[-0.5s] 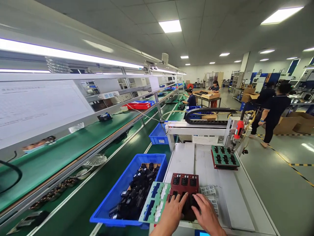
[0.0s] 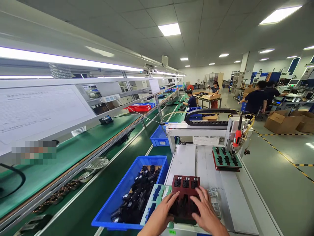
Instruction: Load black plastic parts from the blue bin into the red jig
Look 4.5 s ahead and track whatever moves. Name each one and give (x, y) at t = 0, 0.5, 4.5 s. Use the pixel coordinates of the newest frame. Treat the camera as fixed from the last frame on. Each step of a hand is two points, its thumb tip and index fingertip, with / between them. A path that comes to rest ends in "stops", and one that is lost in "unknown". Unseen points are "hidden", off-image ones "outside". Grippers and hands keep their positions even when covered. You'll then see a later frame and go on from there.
green jig lid with black clamps: (156, 203) (156, 203) (192, 194)
left hand: (166, 223)/(179, 192) (166, 212)/(177, 194) unknown
right hand: (195, 217)/(189, 201) (187, 211)/(183, 200) (204, 200)/(201, 195)

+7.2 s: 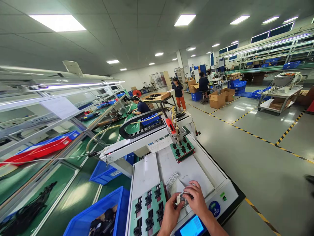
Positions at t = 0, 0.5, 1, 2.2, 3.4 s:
left hand: (185, 201)/(184, 196) (178, 195)/(175, 203) (182, 197)/(178, 189) (181, 195)/(180, 201) (177, 191)/(177, 198)
right hand: (185, 194)/(183, 193) (189, 195)/(187, 183) (190, 194)/(190, 180) (190, 196)/(185, 188) (186, 192)/(187, 177)

